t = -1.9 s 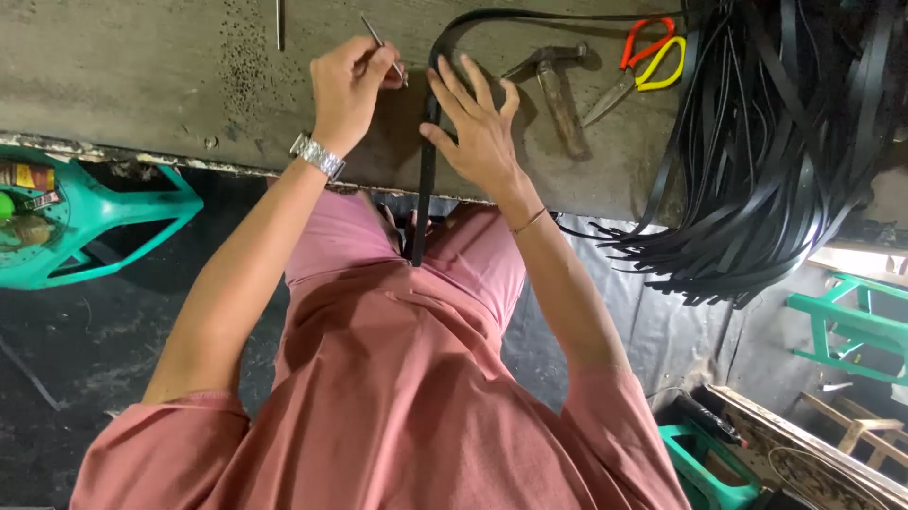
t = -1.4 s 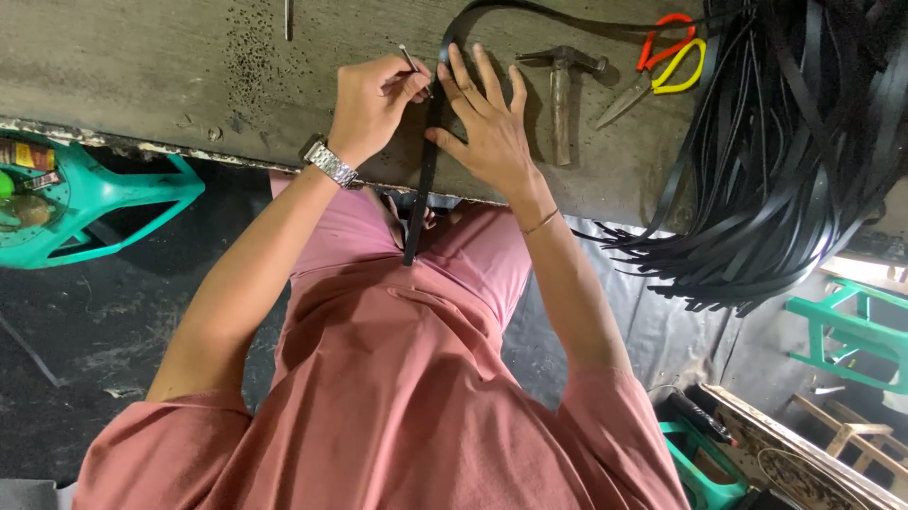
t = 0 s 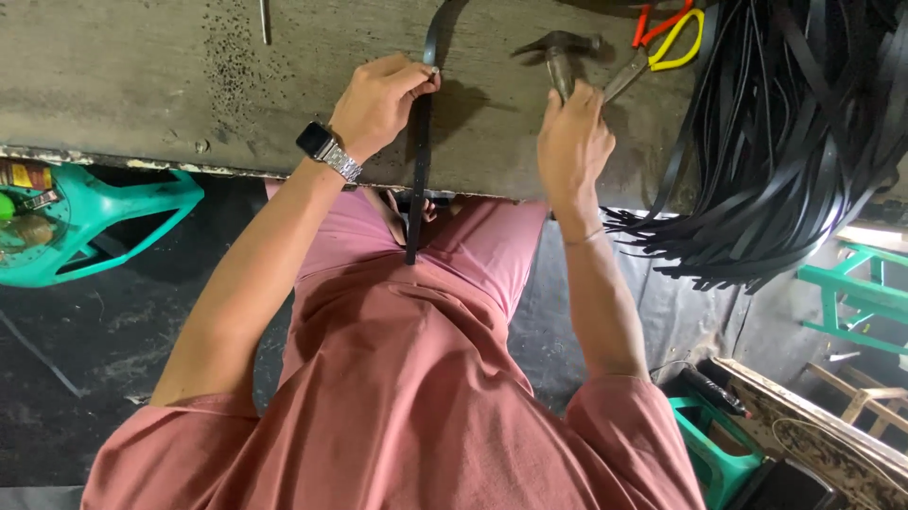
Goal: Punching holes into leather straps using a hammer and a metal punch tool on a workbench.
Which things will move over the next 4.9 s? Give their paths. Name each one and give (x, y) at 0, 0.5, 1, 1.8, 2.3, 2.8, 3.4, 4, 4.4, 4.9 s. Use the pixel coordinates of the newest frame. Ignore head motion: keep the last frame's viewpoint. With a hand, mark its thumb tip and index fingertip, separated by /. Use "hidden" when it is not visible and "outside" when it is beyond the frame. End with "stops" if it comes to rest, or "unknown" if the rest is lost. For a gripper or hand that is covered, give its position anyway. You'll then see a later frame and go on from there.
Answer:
hammer with wooden handle: (562, 76) (482, 98) (551, 96) (563, 97) (563, 97) (563, 97) (563, 97) (563, 97) (568, 94) (664, 222)
thin metal punch: (433, 75) (434, 82) (430, 77) (413, 69) (407, 50) (410, 60) (416, 64) (431, 80) stops
left hand: (426, 83)/(435, 84) (434, 83)/(433, 89) (429, 84)/(429, 88) (403, 42)/(416, 62) (422, 60)/(414, 69) (427, 71)/(424, 71) (421, 72)/(429, 76) (430, 91)/(434, 91) stops
right hand: (553, 95)/(573, 92) (481, 134)/(505, 143) (535, 124)/(554, 136) (435, 103)/(442, 84) (429, 96)/(433, 61) (412, 127)/(429, 75) (415, 130)/(432, 85) (527, 93)/(576, 73) (546, 121)/(563, 123) (599, 193)/(585, 179)

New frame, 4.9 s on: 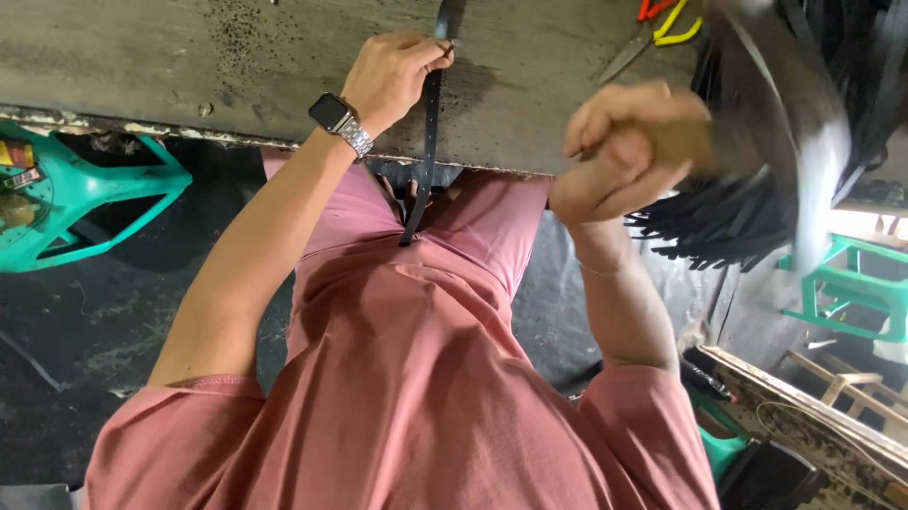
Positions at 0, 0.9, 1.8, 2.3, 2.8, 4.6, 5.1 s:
hammer with wooden handle: (717, 144) (596, 62) (596, 62) (596, 62) (596, 62) (506, 81) (598, 42)
thin metal punch: (448, 48) (442, 39) (419, 18) (433, 33) (437, 36) (443, 66) (452, 58)
left hand: (444, 56)/(447, 58) (438, 49)/(445, 52) (429, 16)/(431, 30) (441, 43)/(437, 55) (445, 49)/(443, 53) (444, 64)/(443, 71) (451, 66)/(442, 66)
right hand: (644, 125)/(623, 118) (447, 62)/(453, 58) (423, 103)/(443, 38) (426, 105)/(443, 37) (428, 104)/(443, 37) (504, 114)/(524, 131) (521, 75)/(529, 37)

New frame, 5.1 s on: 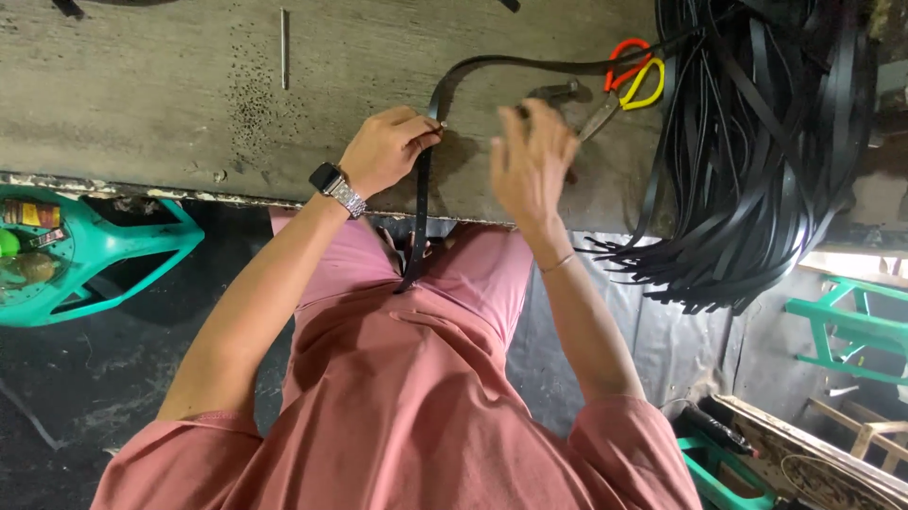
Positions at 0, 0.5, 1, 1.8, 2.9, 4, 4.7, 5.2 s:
hammer with wooden handle: (550, 108) (550, 108) (550, 108) (550, 108) (484, 124) (546, 122) stops
thin metal punch: (440, 127) (408, 90) (419, 98) (426, 103) (439, 117) (439, 113) (322, 48) (316, 61)
left hand: (440, 135)/(432, 135) (416, 80)/(426, 100) (432, 96)/(429, 106) (435, 108)/(438, 107) (441, 116)/(440, 118) (435, 115)/(440, 115) (332, 47)/(318, 42) (419, 154)/(418, 139)
right hand: (503, 140)/(507, 109) (430, 149)/(432, 120) (426, 148)/(439, 107) (427, 148)/(439, 108) (487, 153)/(506, 155) (439, 138)/(449, 118) (427, 138)/(458, 97) (437, 115)/(433, 113)

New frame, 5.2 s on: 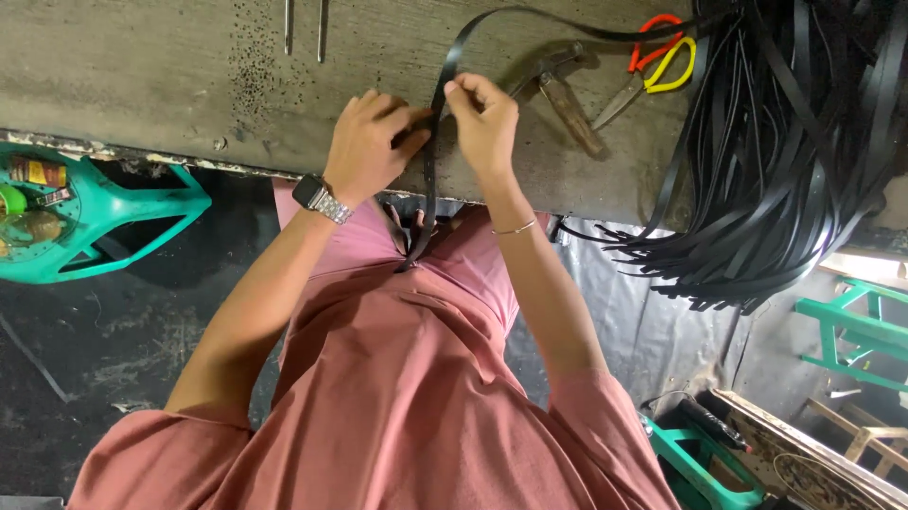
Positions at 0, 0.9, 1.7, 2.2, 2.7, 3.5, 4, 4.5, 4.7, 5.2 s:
black leather strap: (451, 64) (467, 70) (461, 41) (448, 48) outside hidden hidden hidden hidden hidden
left hand: (429, 129)/(429, 113) (435, 119)/(442, 99) (451, 91)/(448, 92) unknown
right hand: (450, 88)/(446, 86) (469, 89)/(466, 86) (448, 124)/(436, 118) (572, 140)/(563, 143) outside outside outside outside outside (566, 87)/(610, 49)

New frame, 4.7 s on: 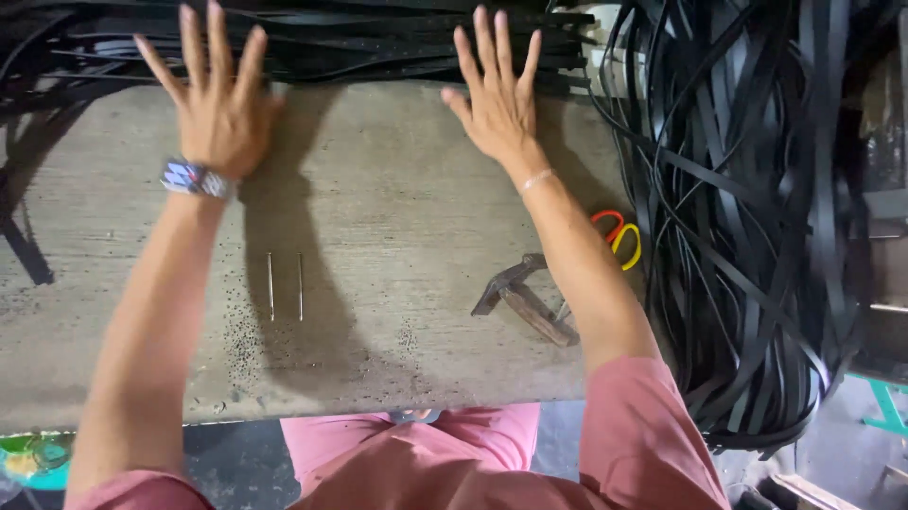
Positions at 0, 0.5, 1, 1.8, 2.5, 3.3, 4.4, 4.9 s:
black leather strap: hidden hidden hidden (653, 383) (651, 421) (467, 344) (379, 306) (398, 288)
left hand: (292, 88)/(264, 22) (469, 313)/(482, 296) (499, 349)/(517, 316) (597, 428)/(606, 426) (599, 476)/(599, 456) (460, 421)/(464, 395) (279, 290)/(258, 289) (273, 270)/(260, 283)
right hand: (440, 87)/(455, 28) (516, 316)/(547, 286) (534, 336)/(554, 318) (622, 412)/(625, 402) (643, 447)/(638, 461) (478, 298)/(501, 323) (384, 341)/(372, 303) (389, 324)/(392, 288)

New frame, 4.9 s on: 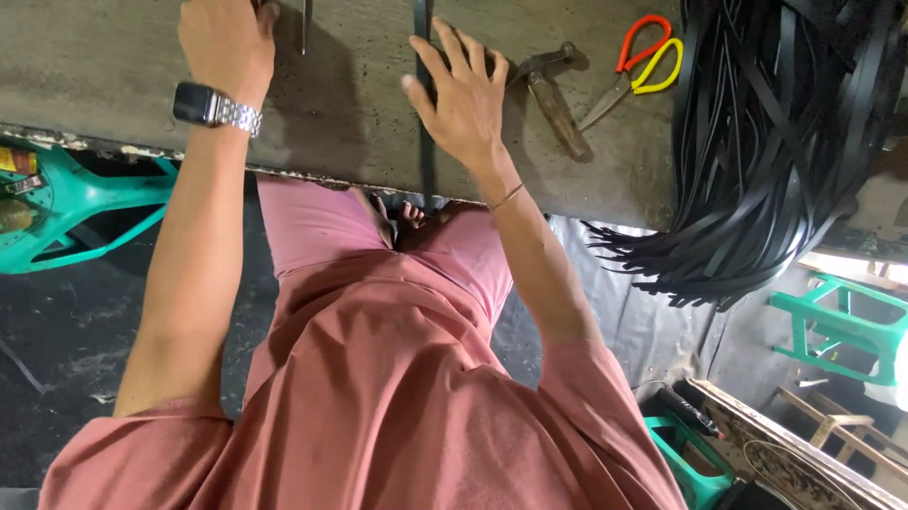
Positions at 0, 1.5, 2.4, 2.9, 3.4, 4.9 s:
hammer with wooden handle: (550, 103) (550, 103) (550, 103) (550, 103) (550, 103) (501, 106)
thin metal punch: hidden (358, 56) (386, 63) (391, 68) (399, 73) (410, 82)
left hand: (270, 2)/(253, 10) (368, 57)/(369, 59) (399, 68)/(397, 68) (399, 75)/(401, 78) (402, 82)/(406, 87) (409, 90)/(409, 92)
right hand: (407, 76)/(414, 41) (391, 126)/(406, 84) (405, 122)/(414, 99) (399, 125)/(419, 102) (401, 127)/(420, 105) (485, 134)/(504, 149)

